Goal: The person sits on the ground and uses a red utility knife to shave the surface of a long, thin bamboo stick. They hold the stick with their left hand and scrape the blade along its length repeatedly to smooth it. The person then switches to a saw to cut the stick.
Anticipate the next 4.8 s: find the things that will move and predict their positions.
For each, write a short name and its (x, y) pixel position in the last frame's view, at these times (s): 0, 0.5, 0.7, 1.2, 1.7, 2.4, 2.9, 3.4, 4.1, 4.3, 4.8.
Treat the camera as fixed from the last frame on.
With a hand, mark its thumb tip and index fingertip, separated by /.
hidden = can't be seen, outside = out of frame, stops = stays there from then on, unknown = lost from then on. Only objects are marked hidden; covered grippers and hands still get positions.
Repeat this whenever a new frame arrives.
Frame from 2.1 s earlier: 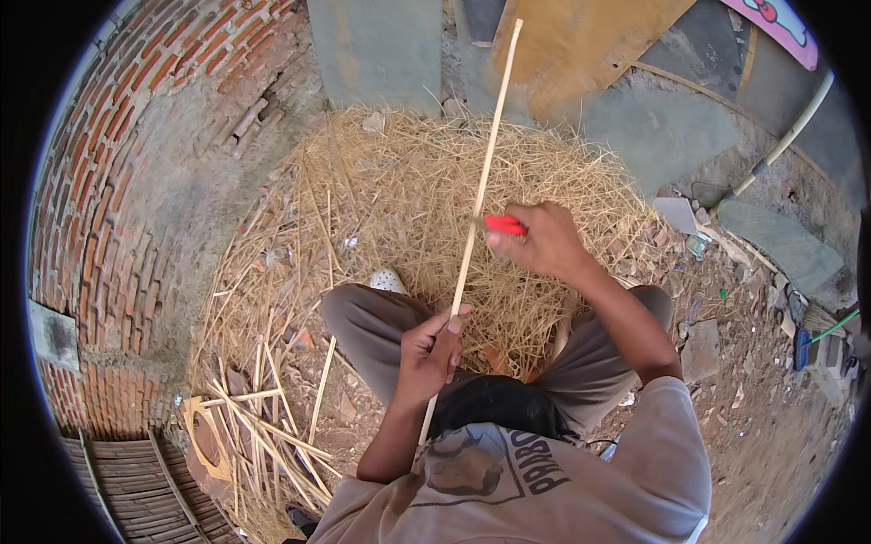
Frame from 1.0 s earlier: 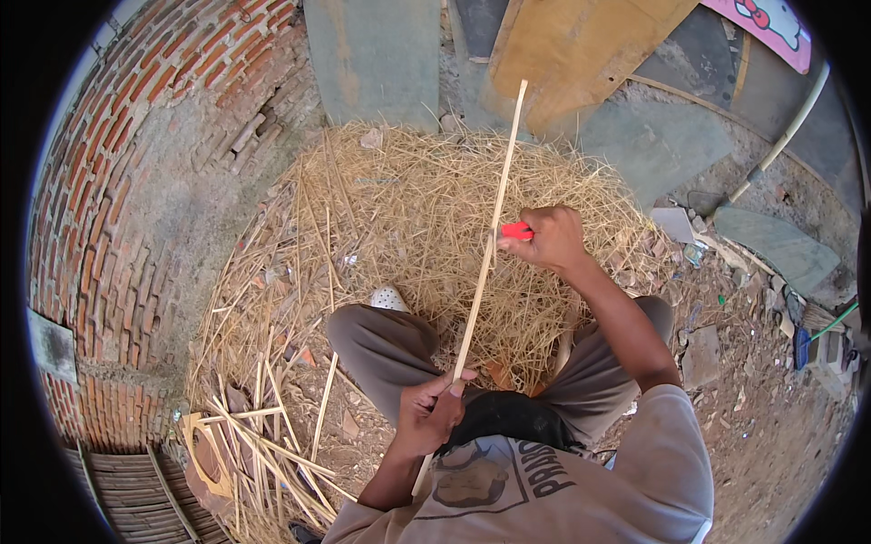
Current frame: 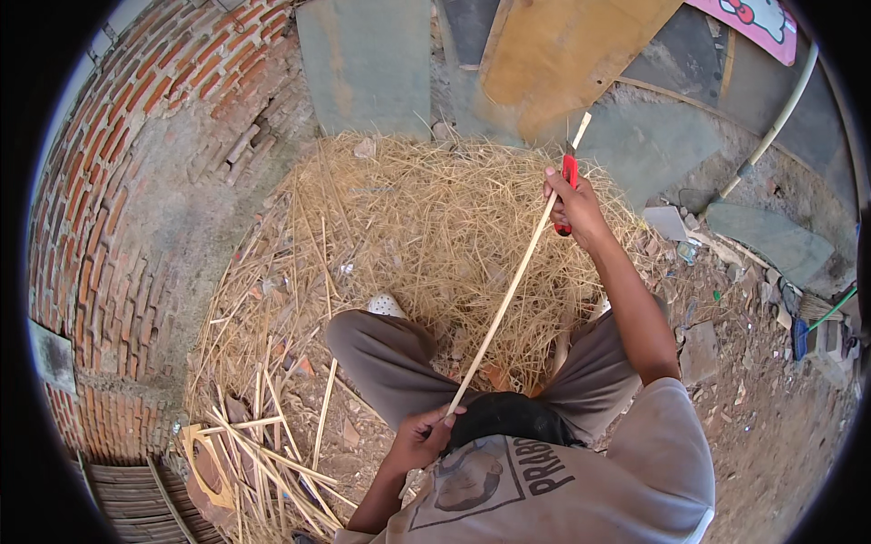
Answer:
long thin bamboo stick: (508, 299) (500, 286) (461, 279) (464, 269) (470, 289) (500, 320) (465, 294) (485, 295) (497, 326) (490, 303) (490, 306)
red utility knife: (568, 184) (563, 185) (509, 243) (483, 288) (500, 247) (576, 161) (493, 265) (517, 232) (571, 178) (548, 188) (537, 209)
left hand: (450, 421)/(463, 411) (474, 370)/(484, 356) (460, 331)/(471, 316) (463, 330)/(470, 307) (465, 352)/(472, 330) (464, 418)/(475, 400) (460, 376)/(460, 351) (468, 397)/(469, 375) (456, 425)/(466, 408) (457, 393)/(465, 376) (488, 322)/(491, 296)
right hand: (549, 169)/(551, 195) (554, 162)/(547, 188) (490, 255)/(518, 254) (467, 306)/(504, 285) (479, 269)/(515, 254) (573, 155)/(581, 191) (472, 291)/(508, 271) (492, 248)/(531, 239) (558, 172)/(559, 204) (523, 185)/(535, 208) (513, 204)/(520, 225)

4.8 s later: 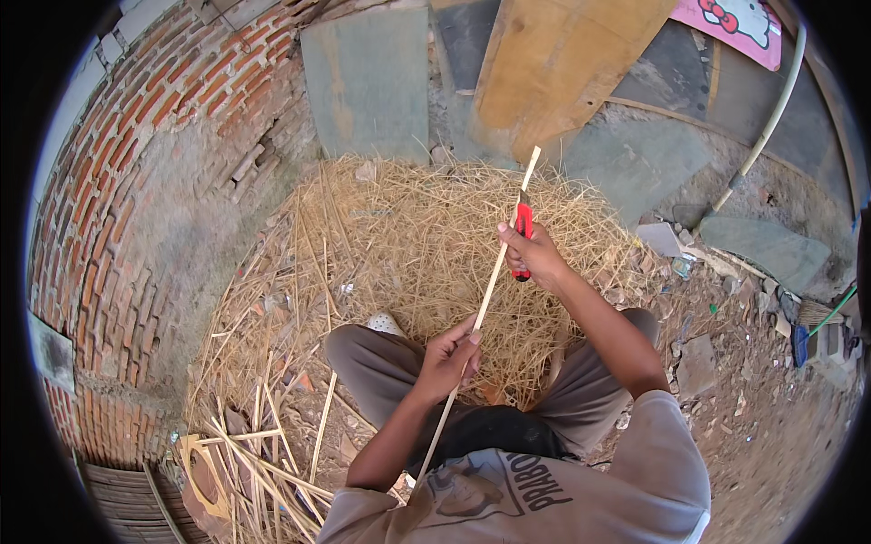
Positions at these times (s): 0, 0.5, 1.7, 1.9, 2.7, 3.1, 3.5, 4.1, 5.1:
long thin bamboo stick: (479, 321) (459, 319) (414, 369) (429, 346) (487, 356) (437, 339) (445, 333) (452, 342) (463, 337)
red utility knife: (523, 228) (486, 283) (484, 282) (484, 282) (563, 199) (469, 321) (469, 313) (490, 267) (507, 252)
left hand: (477, 336)/(481, 312) (464, 333)/(461, 304) (413, 412)/(413, 390) (427, 377)/(428, 352) (468, 415)/(471, 383) (440, 360)/(444, 339) (443, 356)/(452, 340) (445, 368)/(459, 355) (453, 387)/(466, 374)
right hand: (500, 224)/(507, 244) (465, 303)/(501, 285) (548, 184)/(564, 215) (464, 297)/(494, 289) (539, 189)/(553, 221) (450, 342)/(484, 318) (451, 324)/(487, 305) (468, 278)/(500, 275) (485, 266)/(522, 255)

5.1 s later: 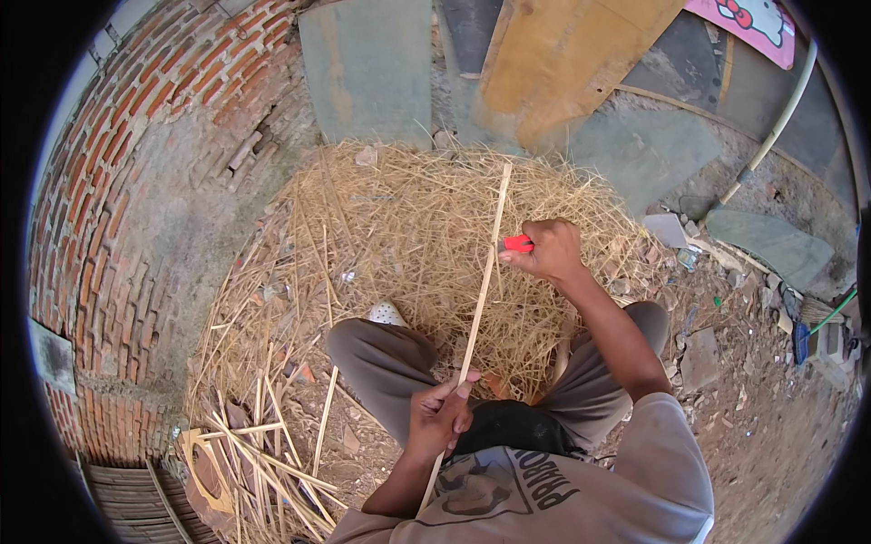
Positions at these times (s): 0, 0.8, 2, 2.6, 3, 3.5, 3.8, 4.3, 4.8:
long thin bamboo stick: (474, 333) (431, 354) (435, 338) (457, 332) (469, 344) (462, 350) (451, 333) (461, 341) (479, 359)
red utility knife: (519, 243) (532, 210) (467, 323) (485, 285) (507, 245) (511, 249) (469, 332) (486, 285) (518, 235)
left hand: (463, 386)/(477, 372) (423, 413)/(436, 402) (435, 368)/(438, 347) (453, 369)/(460, 349) (465, 391)/(472, 368) (456, 396)/(460, 375) (451, 380)/(450, 357) (461, 392)/(461, 367) (471, 421)/(473, 399)
right hand: (496, 258)/(534, 246) (515, 207)/(538, 222) (451, 345)/(485, 318) (466, 303)/(506, 284) (485, 259)/(520, 252) (490, 258)/(524, 259) (453, 353)/(489, 324) (465, 307)/(500, 292) (496, 243)/(529, 242)

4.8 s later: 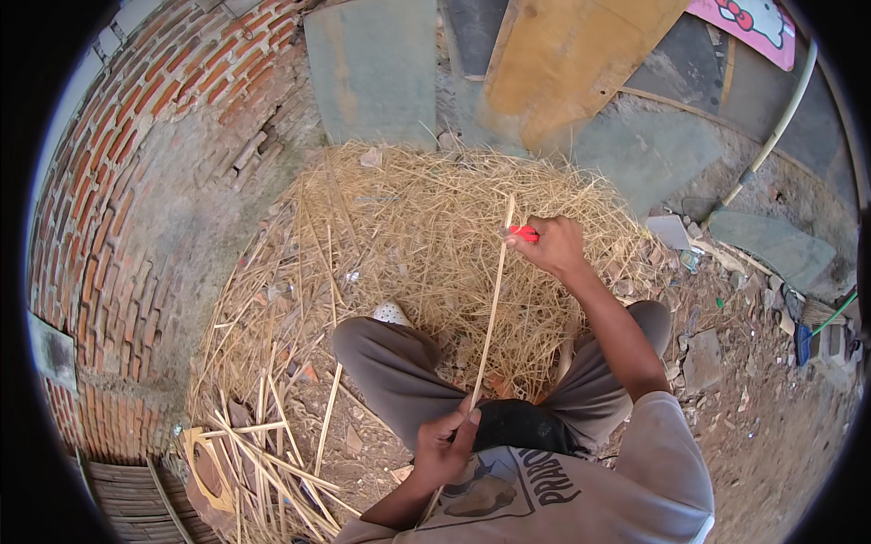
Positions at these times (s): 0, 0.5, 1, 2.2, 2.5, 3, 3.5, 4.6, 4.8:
long thin bamboo stick: (485, 356) (435, 359) (461, 349) (446, 347) (473, 351) (475, 355) (437, 365) (457, 300) (460, 307)
red utility knife: (524, 234) (520, 242) (498, 268) (503, 271) (517, 244) (509, 262) hidden (475, 320) (489, 285)
left hand: (476, 418)/(479, 396) (430, 405)/(436, 386) (455, 396)/(453, 365) (442, 399)/(441, 370) (463, 414)/(461, 384) (464, 424)/(464, 392) (428, 426)/(429, 398) (438, 363)/(460, 358) (443, 373)/(463, 367)
right hand: (502, 242)/(534, 241) (500, 247)/(524, 257) (475, 283)/(509, 275) (483, 284)/(511, 276) (492, 261)/(517, 260) (488, 271)/(515, 265) (566, 180)/(572, 214) (460, 332)/(491, 313) (467, 304)/(505, 292)

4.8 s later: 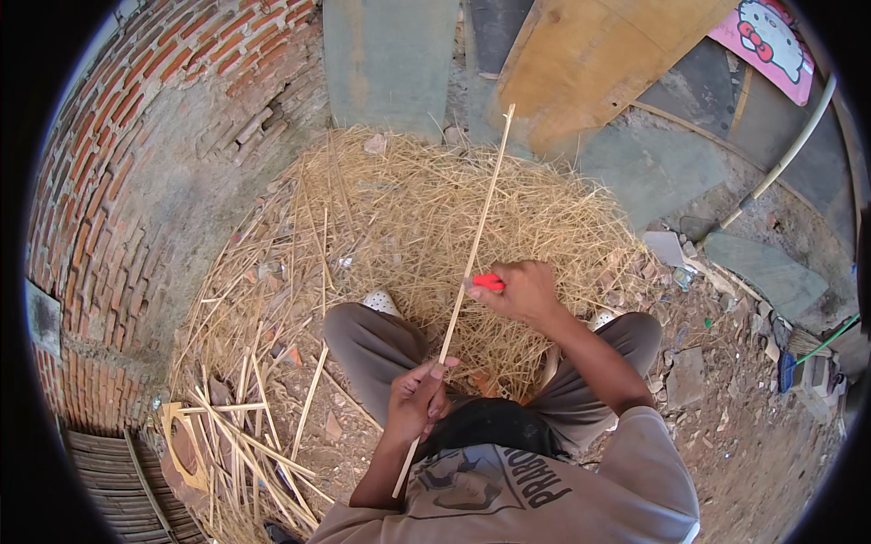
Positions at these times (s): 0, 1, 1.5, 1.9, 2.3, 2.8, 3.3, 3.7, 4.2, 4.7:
long thin bamboo stick: (459, 302) (471, 323) (463, 309) (468, 289) (469, 296) (465, 317) (471, 324) (492, 342) (457, 302) (467, 291)
red utility knife: (489, 283) (521, 248) (508, 269) (514, 244) (503, 271) (500, 285) (519, 251) (596, 195) (464, 342) (477, 319)
left hand: (436, 367)/(456, 363) (431, 415)/(450, 411) (429, 401)/(443, 395) (430, 378)/(453, 375) (435, 387)/(451, 380) (427, 408)/(446, 401) (429, 424)/(446, 417) (420, 448)/(440, 442) (439, 383)/(445, 365) (445, 390)/(451, 374)
right hand: (466, 300)/(503, 291) (498, 257)/(532, 254) (485, 281)/(516, 276) (483, 268)/(520, 263) (481, 286)/(519, 277) (478, 300)/(513, 285) (498, 257)/(529, 256) (577, 182)/(589, 204) (450, 359)/(482, 335) (462, 343)/(500, 315)

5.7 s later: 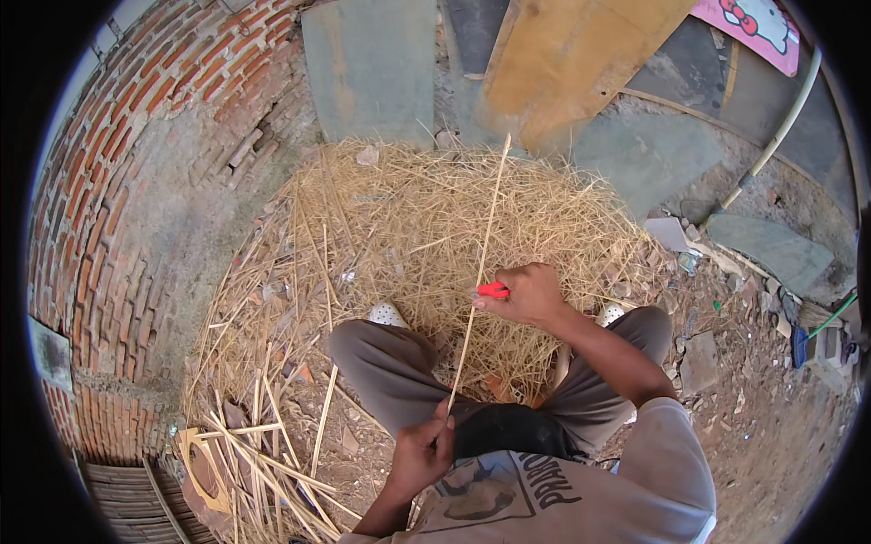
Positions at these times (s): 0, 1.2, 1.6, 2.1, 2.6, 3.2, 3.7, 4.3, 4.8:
long thin bamboo stick: (468, 333) (484, 354) (433, 335) (478, 356) (469, 342) (459, 374) (438, 381) (451, 385) (438, 382)
red utility knife: (494, 291) (574, 197) (564, 219) (510, 265) (521, 251) (509, 267) (500, 277) (503, 265) (485, 292)
left hand: (450, 420)/(452, 417) (426, 467)/(430, 461) (406, 464)/(411, 451) (458, 412)/(458, 389) (474, 344)/(476, 326) (460, 385)/(461, 375) (441, 394)/(440, 378) (452, 404)/(456, 392) (438, 405)/(440, 395)
right hand: (473, 305)/(507, 292) (555, 195)/(584, 204) (546, 210)/(552, 234) (485, 265)/(491, 291) (498, 258)/(528, 263) (492, 279)/(531, 261) (478, 290)/(513, 279) (486, 276)/(526, 266) (467, 306)/(500, 293)

